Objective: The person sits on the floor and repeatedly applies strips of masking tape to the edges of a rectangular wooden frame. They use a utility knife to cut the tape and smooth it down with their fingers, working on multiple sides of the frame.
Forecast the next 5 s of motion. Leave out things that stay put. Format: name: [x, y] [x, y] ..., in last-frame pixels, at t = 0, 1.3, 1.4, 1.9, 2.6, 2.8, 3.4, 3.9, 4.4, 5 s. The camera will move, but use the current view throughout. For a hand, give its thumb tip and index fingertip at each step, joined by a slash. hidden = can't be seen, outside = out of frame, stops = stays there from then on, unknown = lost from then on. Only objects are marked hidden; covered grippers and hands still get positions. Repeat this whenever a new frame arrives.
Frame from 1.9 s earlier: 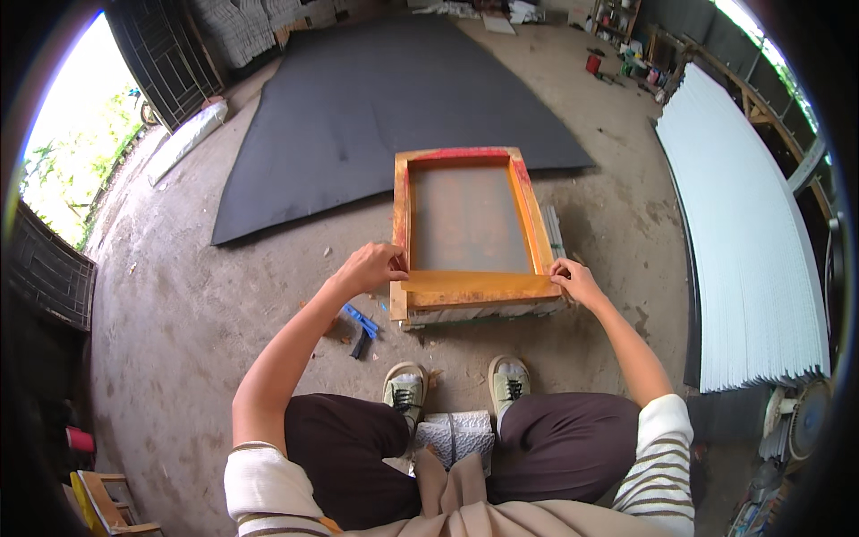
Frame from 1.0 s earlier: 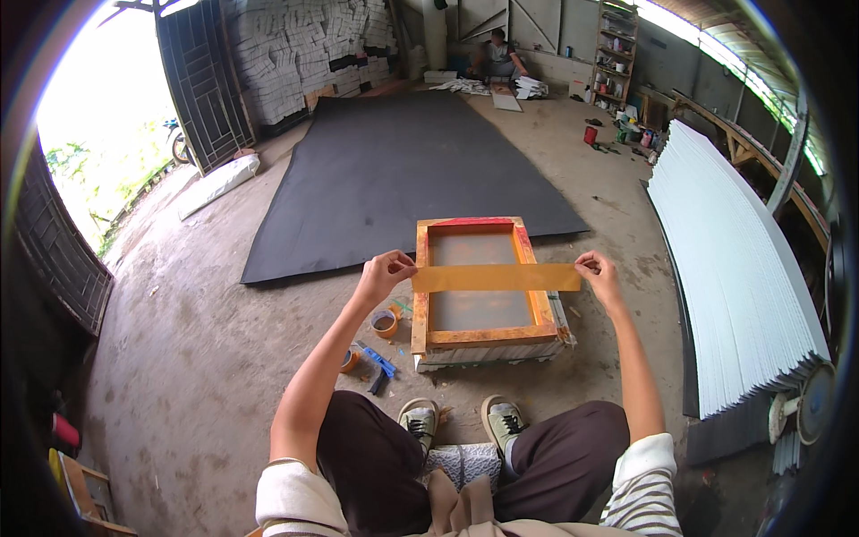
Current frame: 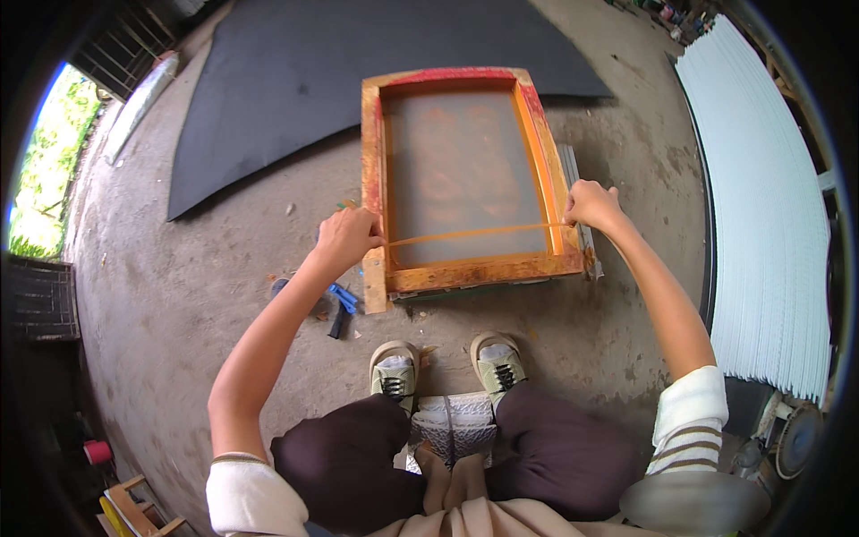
strip of tan tape: [474, 232] [470, 268] [472, 267] [475, 270] [466, 263] [466, 264] [470, 256] stops
left hand: [378, 242]/[371, 238] [389, 261]/[386, 258] [390, 262]/[387, 258] [389, 268]/[388, 264] [427, 266]/[418, 250] [408, 289]/[411, 255] [396, 283]/[405, 246] [394, 283]/[398, 238] [384, 266]/[382, 256] [388, 276]/[385, 266]
right hand: [571, 220]/[574, 219] [562, 258]/[564, 254] [563, 259]/[565, 254] [566, 256]/[566, 253] [456, 241]/[448, 239] [457, 251]/[459, 241] [552, 275]/[528, 223] [566, 257]/[563, 230] [565, 247]/[565, 243] [562, 256]/[562, 252]

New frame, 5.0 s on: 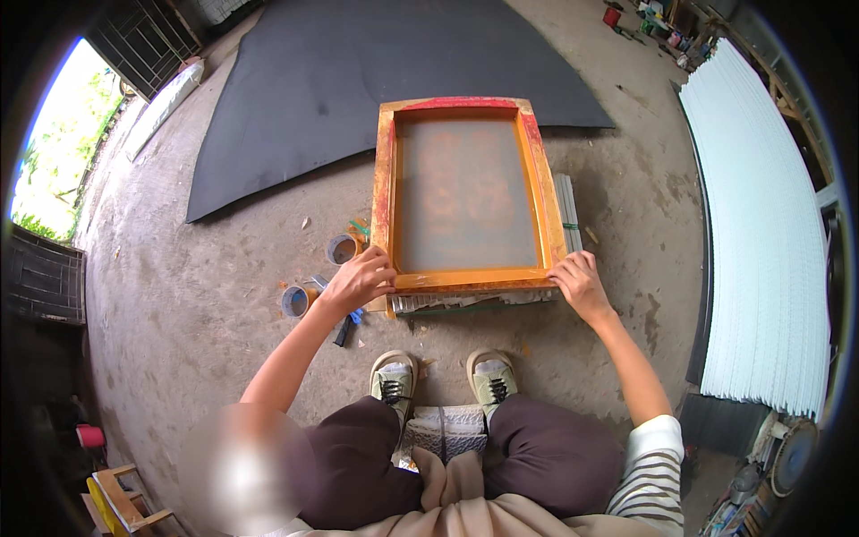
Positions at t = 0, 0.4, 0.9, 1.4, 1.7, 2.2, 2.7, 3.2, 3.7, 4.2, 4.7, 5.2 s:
left hand: [393, 290]/[390, 281] [394, 289]/[394, 283] [395, 317]/[394, 288] [387, 318]/[390, 289] [387, 311]/[393, 286] [390, 314]/[386, 296] [384, 283]/[368, 270] [392, 284]/[377, 271] [392, 277]/[380, 266] [394, 275]/[386, 258] [420, 292]/[420, 279] [536, 284]/[539, 276]
right hand: [555, 279]/[555, 275] [553, 279]/[552, 276] [556, 292]/[546, 274] [443, 304]/[424, 277] [555, 294]/[545, 266] [507, 297]/[489, 273] [417, 292]/[411, 281] [401, 287]/[403, 285] [403, 310]/[398, 276] [429, 308]/[416, 275] [554, 292]/[562, 264] [556, 288]/[565, 261]

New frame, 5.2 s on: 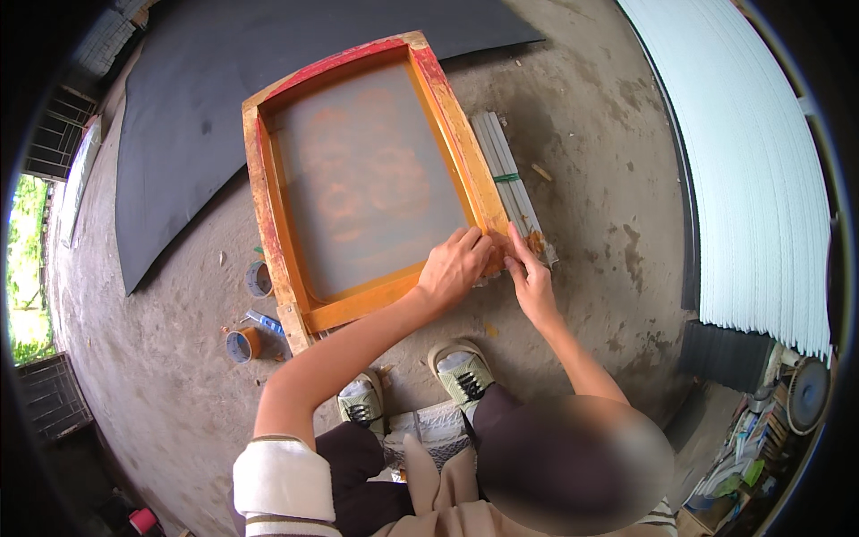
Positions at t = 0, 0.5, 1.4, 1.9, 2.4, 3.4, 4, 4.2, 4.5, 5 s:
strip of tan tape: [396, 287] [395, 288] [390, 308] stops
small black scraper: [291, 361] [291, 361] [291, 361] [291, 361] [291, 361] [291, 361] [295, 366] [298, 365] [253, 339] [470, 266]
left hand: [482, 261]/[483, 249] [495, 290]/[488, 242] [340, 300]/[309, 273] [309, 290]/[286, 271] [293, 294]/[286, 275] [320, 299]/[290, 281] [262, 387]/[256, 376] [262, 379]/[262, 373] [236, 338]/[241, 334] [317, 270]/[301, 272]
right hand: [507, 259]/[512, 224] [505, 254]/[510, 221] [492, 244]/[479, 229] [401, 275]/[406, 274] [326, 312]/[321, 296] [497, 278]/[487, 256] [302, 352]/[300, 350] [305, 357]/[301, 355] [280, 326]/[268, 326] [485, 259]/[484, 244]

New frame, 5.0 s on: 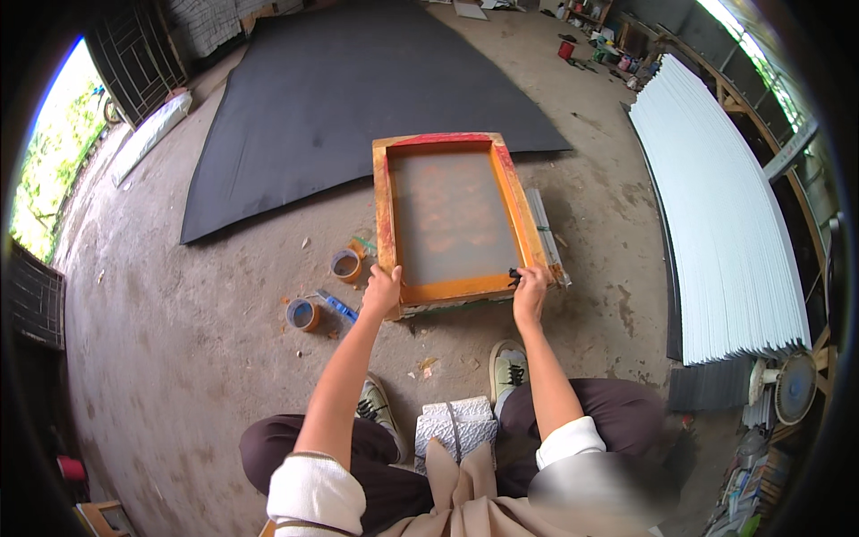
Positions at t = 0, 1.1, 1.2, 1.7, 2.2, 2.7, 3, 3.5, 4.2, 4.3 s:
small black scraper: [515, 275] [515, 277] [466, 284] [517, 272] [430, 287] [409, 291] [412, 295] [408, 299] [502, 249] [426, 265]
left hand: [401, 263]/[379, 268] [380, 271]/[371, 273] [379, 271]/[371, 273] [383, 273]/[373, 272] [382, 274]/[372, 270] [385, 269]/[375, 268] [383, 269]/[373, 268] [382, 268]/[372, 268] [418, 300]/[383, 264] [406, 299]/[373, 266]
right hand: [523, 277]/[523, 267] [511, 306]/[510, 282] [472, 313]/[468, 289] [517, 276]/[521, 275] [403, 297]/[404, 291] [418, 316]/[420, 292] [415, 323]/[403, 301] [428, 321]/[416, 303] [486, 255]/[480, 254] [443, 255]/[434, 253]

